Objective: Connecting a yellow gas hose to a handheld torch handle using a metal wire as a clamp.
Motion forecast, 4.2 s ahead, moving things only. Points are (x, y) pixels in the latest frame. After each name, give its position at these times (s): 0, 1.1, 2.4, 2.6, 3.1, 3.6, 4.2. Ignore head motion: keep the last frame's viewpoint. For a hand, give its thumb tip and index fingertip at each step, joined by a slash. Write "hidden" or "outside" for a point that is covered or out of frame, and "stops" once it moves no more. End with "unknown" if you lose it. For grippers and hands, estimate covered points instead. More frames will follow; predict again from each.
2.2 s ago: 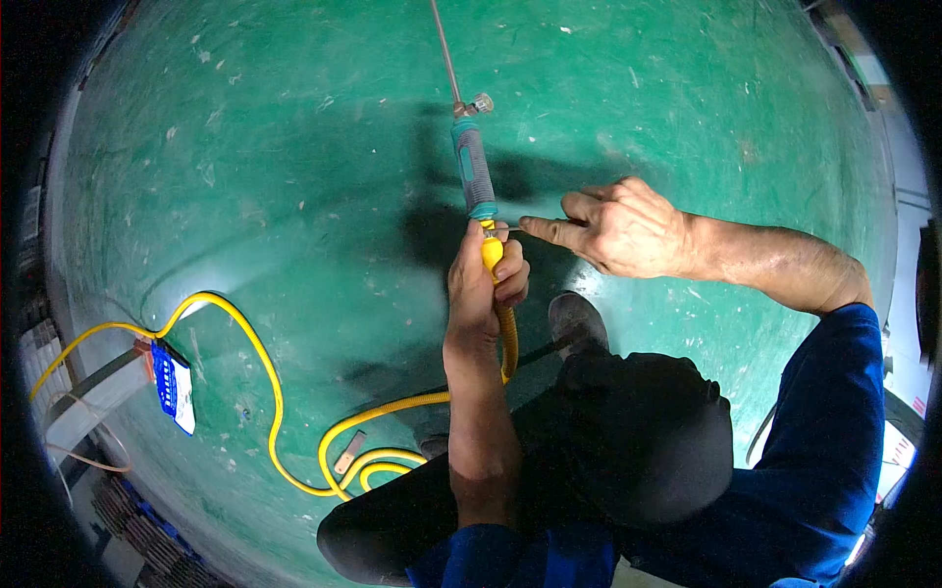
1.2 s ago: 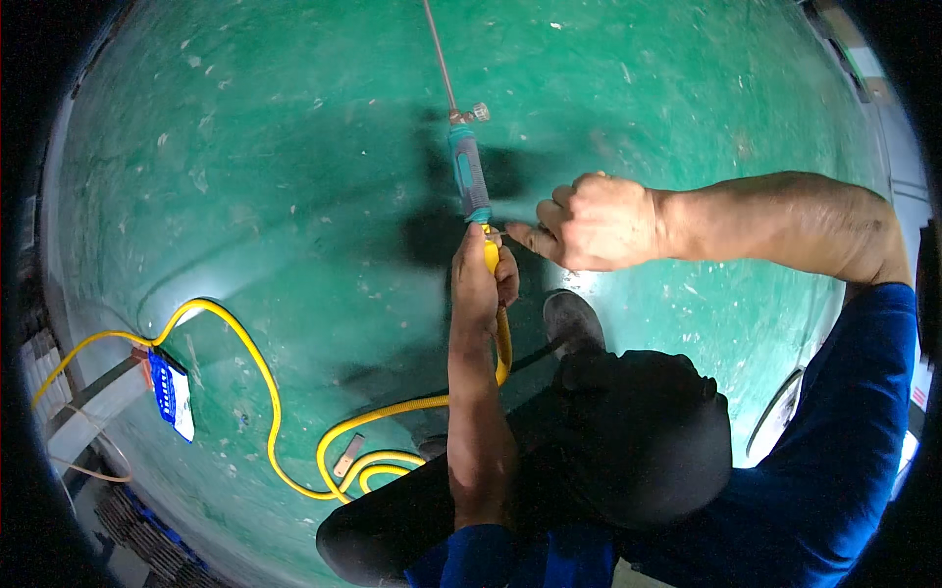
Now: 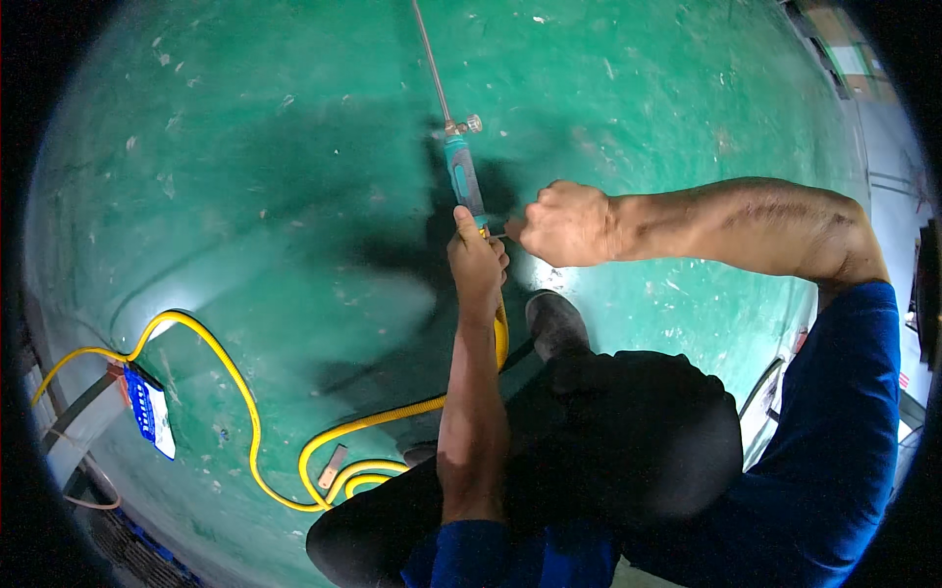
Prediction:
gas torch with teal handle: (461, 168) (469, 167) (460, 192) (459, 197) (466, 200) (484, 169) (512, 86)
yellow gas hose: (502, 345) (504, 334) (503, 348) (502, 350) (499, 354) (518, 358) (475, 418)
metal hose clamp: hidden hidden hidden hidden (479, 265) (507, 249) (591, 301)
left hand: (454, 208)/(486, 242) (452, 190)/(493, 229) (452, 222)/(483, 248) (449, 228)/(479, 250) (450, 233)/(484, 243) (534, 249)/(521, 248) (587, 311)/(578, 312)
right hand: (540, 243)/(543, 233) (541, 242)/(535, 227) (508, 259)/(508, 259) (491, 257)/(504, 261) (506, 250)/(526, 254) (463, 141)/(472, 142) (490, 58)/(491, 66)

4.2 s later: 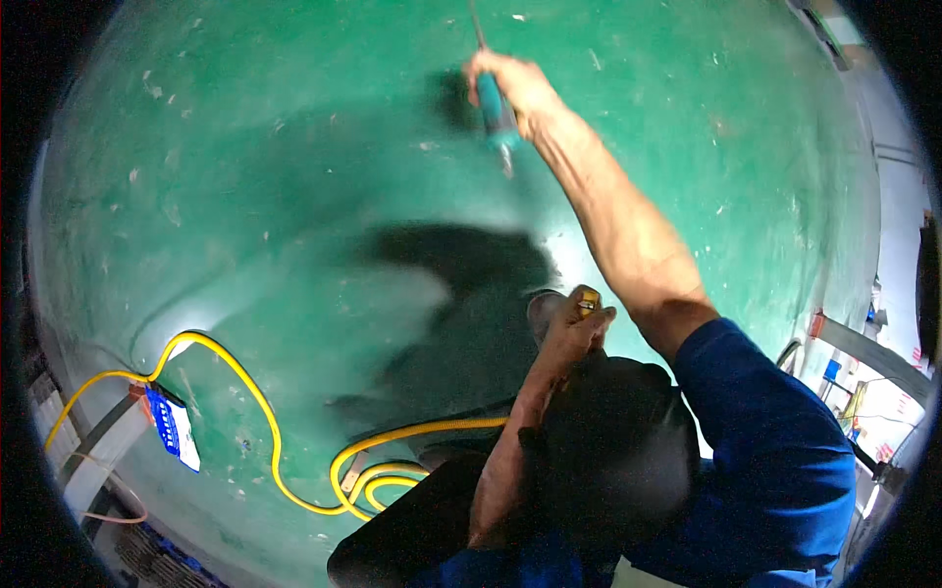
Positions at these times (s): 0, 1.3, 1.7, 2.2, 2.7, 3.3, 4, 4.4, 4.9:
gas torch with teal handle: (490, 97) (523, 151) (501, 181) (450, 194) (414, 206) (392, 222) stops
yellow gas hose: (478, 423) (522, 394) (527, 403) (535, 403) (528, 402) (509, 410) stops
thin metal screwdriver tool: hidden hidden hidden hidden hidden (502, 290) (478, 293) (486, 294) (484, 284)
metal hose clamp: (587, 304) (513, 296) (509, 311) (497, 284) (469, 294) (444, 305) (445, 302) stops
left hand: (584, 315)/(575, 316) (546, 298)/(531, 289) (539, 313)/(528, 305) (435, 252)/(521, 244) (414, 250)/(474, 262) (397, 261)/(440, 251) (399, 256)/(436, 253) (401, 251)/(438, 253) (406, 251)/(440, 253)
right hand: (464, 72)/(467, 79) (479, 141)/(513, 95) (466, 175)/(484, 143) (414, 178)/(422, 168) (430, 184)/(428, 197) (527, 303)/(501, 279) (522, 295)/(490, 290) (520, 292)/(502, 293) (507, 273)/(509, 287)

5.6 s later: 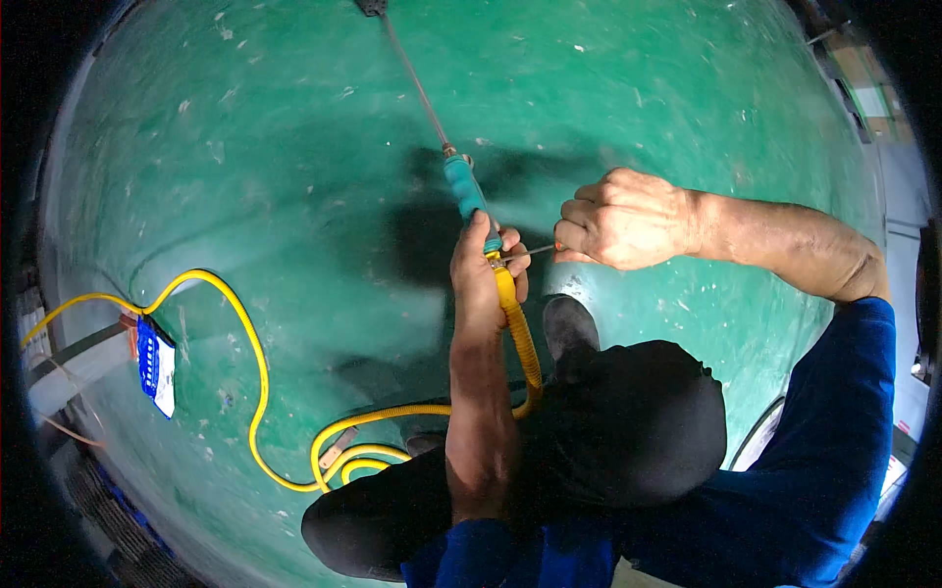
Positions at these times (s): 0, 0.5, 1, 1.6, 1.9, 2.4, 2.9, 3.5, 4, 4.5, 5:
gas torch with teal handle: (462, 184) (460, 182) (465, 182) (457, 186) (458, 189) (470, 186) (480, 205) (465, 195) (463, 195) (464, 193) (455, 190)
yellow gas hose: (533, 379) (530, 380) (533, 375) (527, 373) (528, 374) (528, 368) (538, 365) (523, 366) (519, 366) stops
thin metal screwdriver tool: (542, 248) (537, 251) (539, 251) (523, 249) (520, 256) (526, 246) (549, 258) (523, 248) (515, 247) (514, 247) (504, 245)
metal hose clamp: (497, 265) (497, 261) (504, 261) (493, 262) (493, 264) (493, 263) (505, 271) (487, 259) (483, 258) (483, 255) (475, 254)
left hand: (471, 212)/(493, 225) (473, 207)/(491, 225) (481, 208)/(493, 230) (470, 212)/(486, 230) (474, 214)/(484, 233) (461, 226)/(493, 216) (508, 272)/(513, 250) (484, 261)/(500, 252) (479, 260)/(497, 252) (481, 257)/(500, 251) (466, 258)/(493, 254)
right hand: (570, 261)/(585, 233) (558, 261)/(568, 250) (587, 262)/(569, 242) (555, 253)/(552, 241) (555, 258)/(550, 253) (545, 248)/(539, 245) (569, 265)/(555, 257) (552, 257)/(533, 240) (548, 255)/(525, 243) (557, 255)/(529, 243) (550, 251)/(515, 240)

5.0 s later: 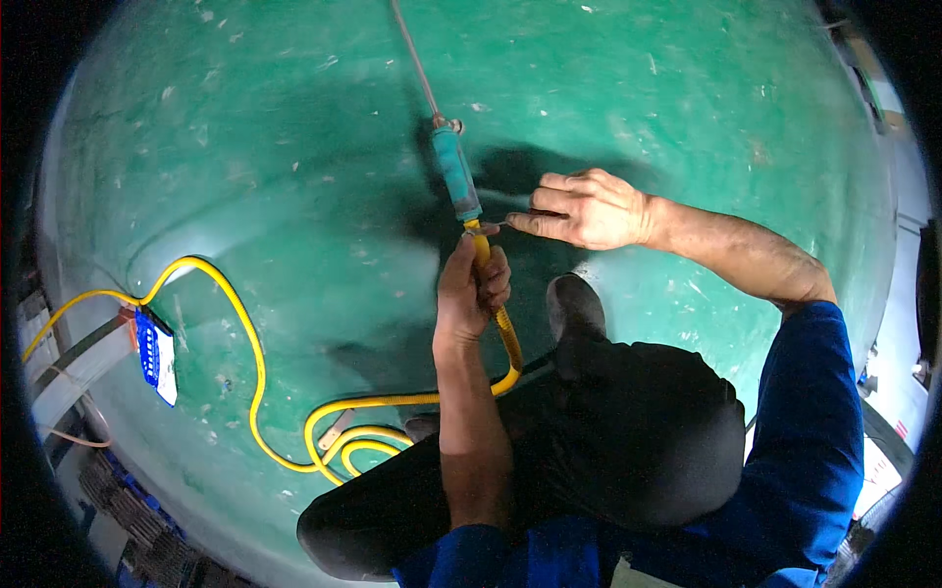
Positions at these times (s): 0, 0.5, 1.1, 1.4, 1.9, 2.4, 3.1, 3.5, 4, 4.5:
gas torch with teal handle: (452, 162) (350, 143) (348, 148) (349, 146) (361, 146) (377, 151) (382, 153) (405, 174) (437, 183) (445, 201)
yellow gas hose: (515, 357) (428, 377) (415, 376) (415, 375) (423, 371) (431, 370) (440, 364) (462, 378) (479, 374) (477, 377)
thin metal screwdriver tool: (505, 223) (375, 211) hidden hidden hidden (401, 215) hidden hidden hidden (434, 103)
metal hose clamp: (474, 232) (349, 229) (346, 231) (349, 230) (367, 227) (382, 227) (384, 231) (422, 263) (459, 269) (468, 284)
left hand: (463, 237)/(494, 232) (333, 234)/(369, 217) (325, 238)/(369, 229) (329, 237)/(368, 227) (353, 225)/(374, 245) (371, 225)/(395, 241) (373, 237)/(406, 238) (409, 269)/(442, 272) (462, 269)/(475, 277) (466, 289)/(475, 287)
right hand: (556, 231)/(517, 218) (427, 211)/(395, 206) (405, 205)/(383, 200) (402, 212)/(385, 203) (420, 217)/(413, 205) (414, 211)/(413, 205) (438, 175)/(453, 162) (374, 102)/(390, 118) (406, 108)/(409, 121) (418, 119)/(422, 137)

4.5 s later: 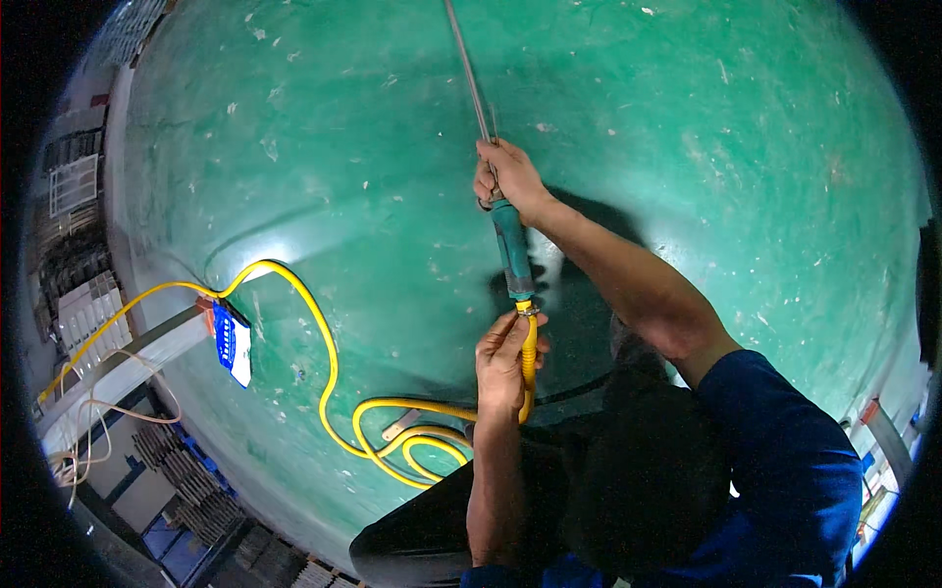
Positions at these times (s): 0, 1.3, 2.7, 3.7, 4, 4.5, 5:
thin metal screwdriver tool: (495, 125) hidden (545, 301) stops
metal hose clamp: (527, 312) (504, 313) (514, 307) (514, 308) (514, 308) (515, 306) (521, 301)
left hand: (524, 317)/(535, 314) (470, 287)/(509, 286) (483, 259)/(521, 262) (483, 258)/(522, 263) (484, 258)/(523, 263) (486, 255)/(524, 260) (495, 249)/(529, 255)
right hand: (479, 142)/(484, 160) (490, 128)/(485, 160) (575, 321)/(559, 306) (579, 316)/(561, 304) (577, 317)/(566, 303) (573, 323)/(566, 307) (576, 303)/(590, 297)

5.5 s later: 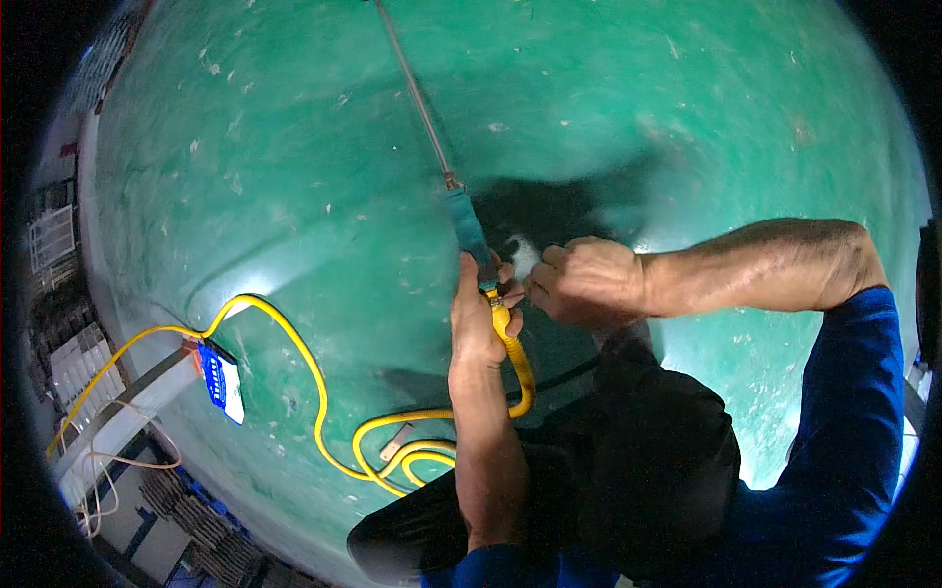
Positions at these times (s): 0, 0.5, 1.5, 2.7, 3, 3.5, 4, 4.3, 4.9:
gas torch with teal handle: (465, 219) (472, 219) (483, 240) (435, 224) (433, 223) (428, 226) (435, 222) stops
yellow gas hose: (527, 390) (530, 386) (539, 381) (509, 399) (509, 401) (506, 406) (508, 402) stops
thin metal screwdriver tool: (521, 294) (496, 258) (448, 194) (515, 304) (513, 297) (487, 302) (497, 296) stops
metal hose clamp: (496, 301) (501, 300) (516, 305) (465, 309) (466, 308) (459, 310) (467, 305) stops
left hand: (462, 254)/(496, 260) (468, 254)/(504, 254) (507, 302)/(525, 305) (426, 267)/(472, 272) (424, 267)/(471, 271) (419, 268)/(465, 275) (430, 260)/(474, 269) stops
right hand: (556, 300)/(556, 290) (453, 203)/(464, 203) (460, 223)/(455, 225) (531, 311)/(526, 296) (531, 307)/(524, 294) (515, 299)/(523, 284) (531, 293)/(538, 280) (516, 307)/(528, 291) (510, 297)/(525, 292)

